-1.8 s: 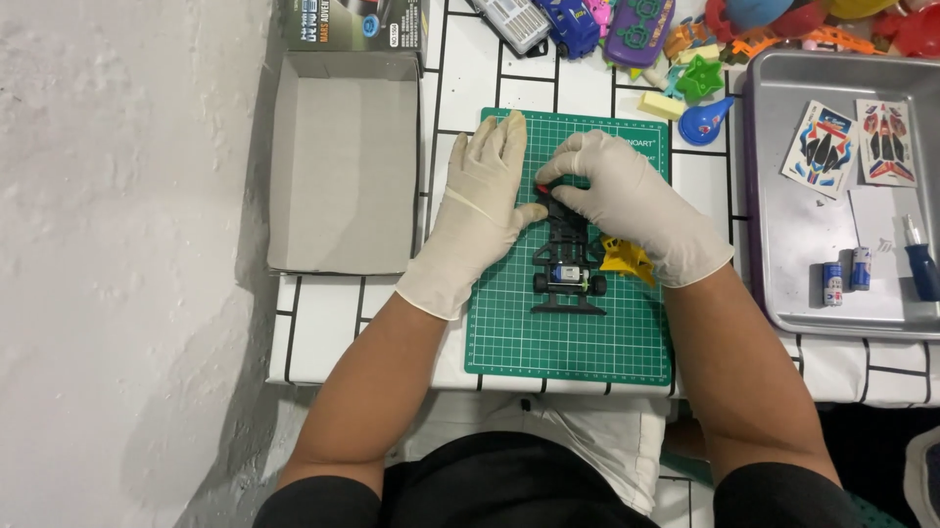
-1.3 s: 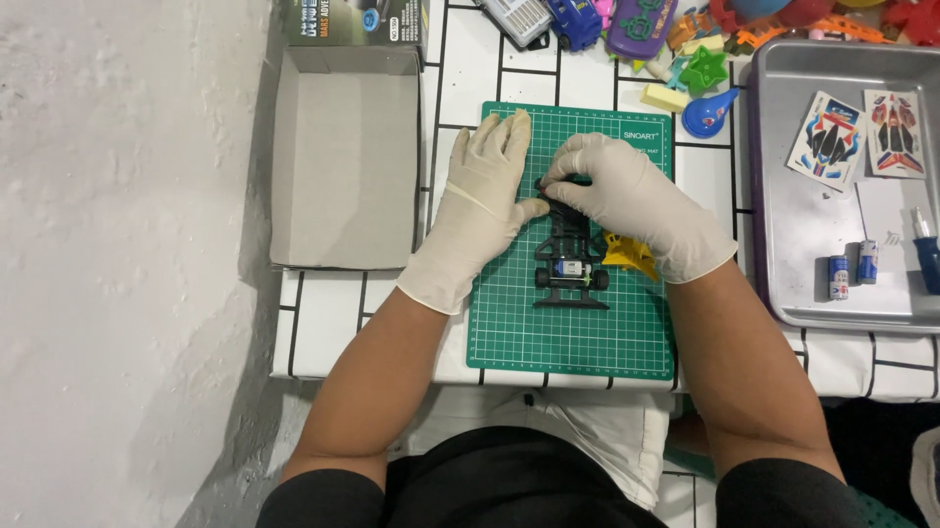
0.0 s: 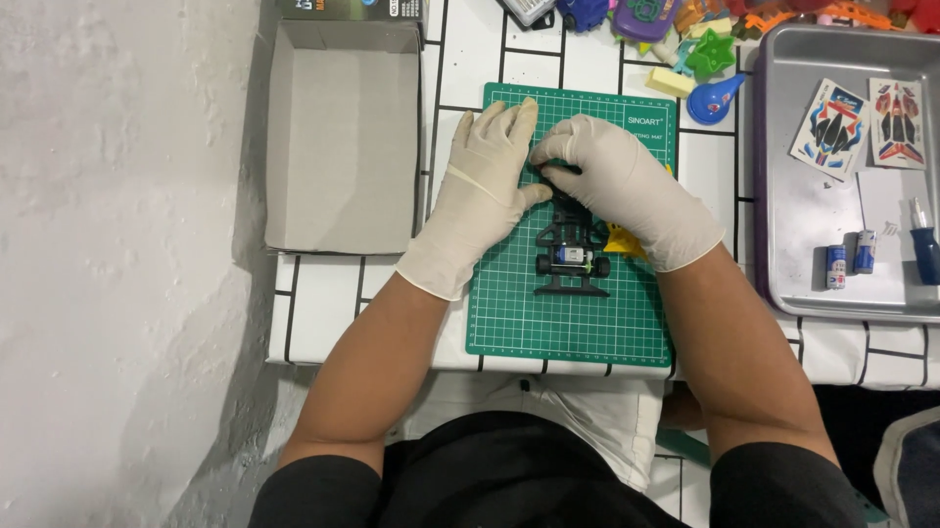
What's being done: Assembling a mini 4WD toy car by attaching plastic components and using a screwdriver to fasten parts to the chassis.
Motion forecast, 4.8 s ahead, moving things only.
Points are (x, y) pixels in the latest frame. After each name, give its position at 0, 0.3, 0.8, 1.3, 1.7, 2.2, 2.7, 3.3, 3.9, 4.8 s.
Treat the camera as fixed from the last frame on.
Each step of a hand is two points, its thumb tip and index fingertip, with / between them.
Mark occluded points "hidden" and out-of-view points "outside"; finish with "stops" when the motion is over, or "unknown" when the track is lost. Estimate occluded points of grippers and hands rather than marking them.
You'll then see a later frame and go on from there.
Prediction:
red plastic roller: hidden hidden hidden hidden hidden (650, 249) (605, 297) stops
left hand: (550, 191)/(531, 103) (549, 193)/(532, 106) (550, 196)/(530, 106) (522, 168)/(518, 63) (478, 106)/(474, 33) (591, 277)/(602, 160) (578, 280)/(594, 173) (578, 281)/(594, 175) (549, 138)/(523, 51) (500, 125)/(500, 85)
right hand: (552, 172)/(536, 167) (547, 174)/(531, 169) (565, 170)/(555, 171) (519, 164)/(505, 158) (514, 168)/(510, 172) (647, 260)/(650, 240) (609, 302)/(604, 290) (608, 304)/(602, 291) (588, 262)/(584, 245) (519, 152)/(513, 158)

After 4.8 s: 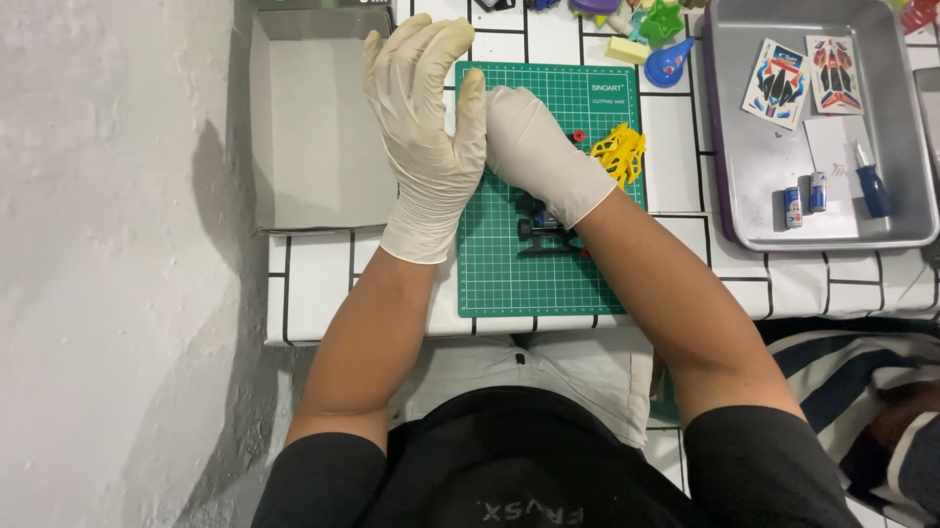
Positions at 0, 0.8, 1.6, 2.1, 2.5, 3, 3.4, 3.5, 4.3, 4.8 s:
left hand: (470, 73)/(467, 38) (546, 219)/(548, 124) (544, 218)/(547, 129) (507, 84)/(480, 4) (504, 79)/(471, 15) (567, 143)/(559, 80) (559, 201)/(557, 137) stops
right hand: (492, 125)/(487, 132) (532, 257)/(528, 246) (516, 257)/(520, 242) (524, 181)/(516, 176) (505, 182)/(507, 181) (588, 126)/(586, 125) (582, 132)/(580, 129) (581, 134)/(578, 130) stops

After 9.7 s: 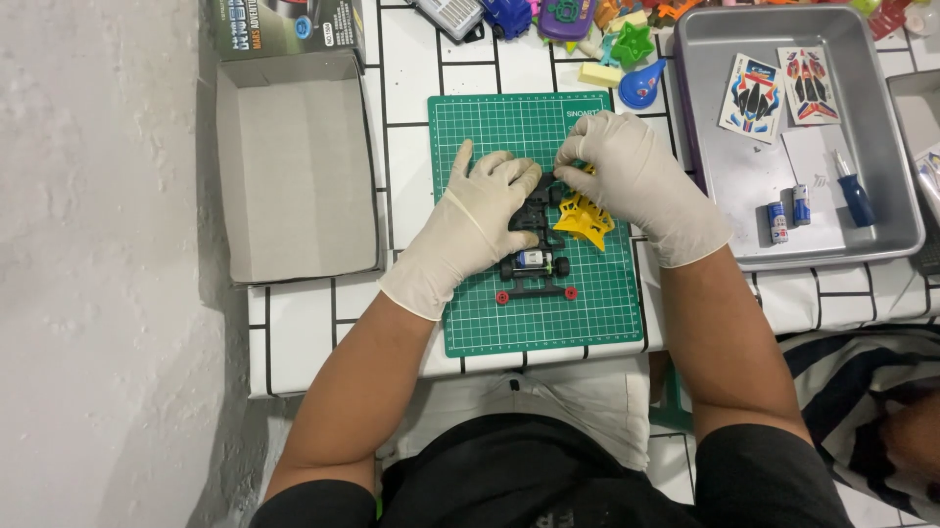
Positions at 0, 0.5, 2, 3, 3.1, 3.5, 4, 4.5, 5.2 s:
left hand: (541, 243)/(540, 172) (541, 242)/(540, 171) (446, 125)/(425, 65) (526, 165)/(527, 162) (561, 220)/(552, 206) (559, 253)/(557, 218) (566, 243)/(563, 209) (571, 245)/(567, 204) (570, 248)/(567, 212)
right hand: (567, 171)/(567, 169) (565, 170)/(560, 165) (525, 176)/(514, 168) (487, 149)/(493, 146) (492, 151)/(495, 147) (485, 154)/(485, 152) stops

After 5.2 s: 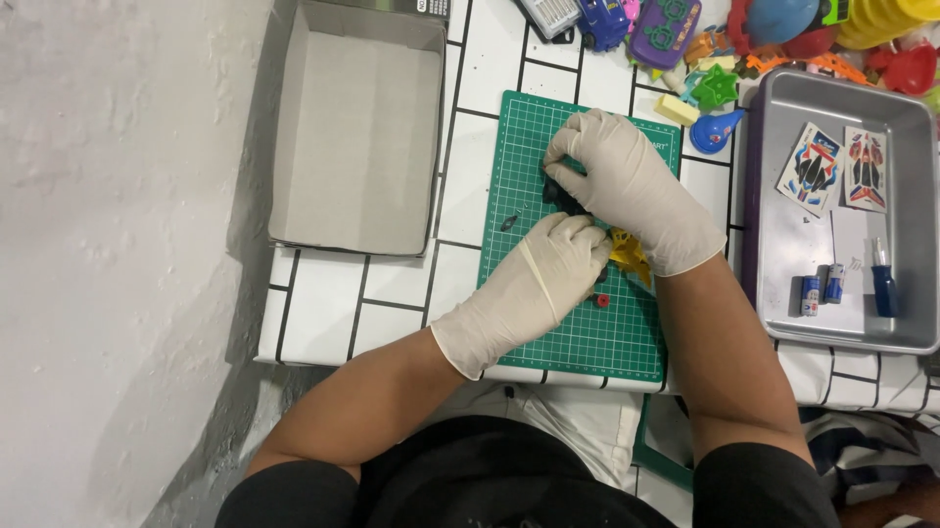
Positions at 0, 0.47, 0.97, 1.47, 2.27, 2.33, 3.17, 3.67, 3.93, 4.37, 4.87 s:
tiny silver screw: hidden hidden hidden hidden hidden hidden hidden (627, 306) (616, 307) (610, 306) (606, 308)
left hand: (608, 278)/(613, 242) (609, 278)/(613, 251) (610, 278)/(610, 254) (611, 279)/(611, 246) (608, 279)/(608, 249) (608, 274)/(608, 254) (530, 197)/(532, 150) (598, 267)/(617, 198) (589, 281)/(603, 218) stops
right hand: (556, 170)/(556, 166) (554, 170)/(559, 166) (550, 166)/(560, 164) (564, 167)/(563, 157) (554, 169)/(555, 165) (554, 171)/(552, 163) (535, 205)/(535, 207) (626, 305)/(625, 303) (619, 304)/(619, 301) (614, 301)/(615, 297) (606, 300)/(622, 303)

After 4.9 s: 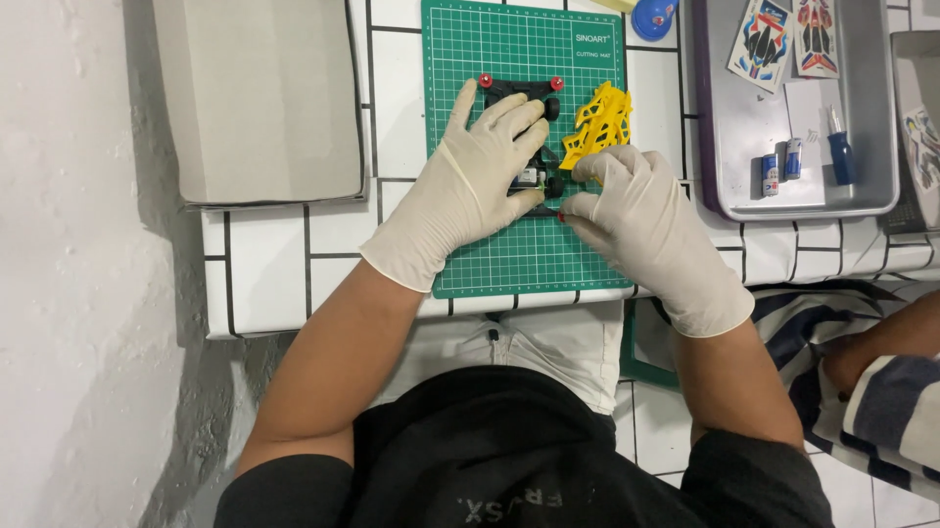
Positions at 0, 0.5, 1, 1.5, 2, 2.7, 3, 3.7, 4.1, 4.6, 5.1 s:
tiny silver screw: hidden hidden hidden hidden hidden hidden hidden (526, 88) (537, 105) (541, 118) (492, 214)
left hand: (544, 198)/(546, 125) (542, 199)/(546, 127) (543, 200)/(545, 129) (544, 199)/(547, 129) (542, 200)/(546, 130) (428, 102)/(369, 19) (423, 97)/(361, 26) (520, 83)/(516, 74) (535, 103)/(537, 112) (535, 114)/(545, 120) (515, 152)/(526, 86)
right hand: (563, 210)/(579, 210) (565, 204)/(585, 208) (575, 223)/(580, 204) (569, 216)/(568, 213) (571, 216)/(571, 211) (474, 132)/(475, 137) (457, 111)/(471, 131) (532, 88)/(537, 85) (547, 90)/(545, 100) (541, 116)/(549, 114) (499, 210)/(499, 214)

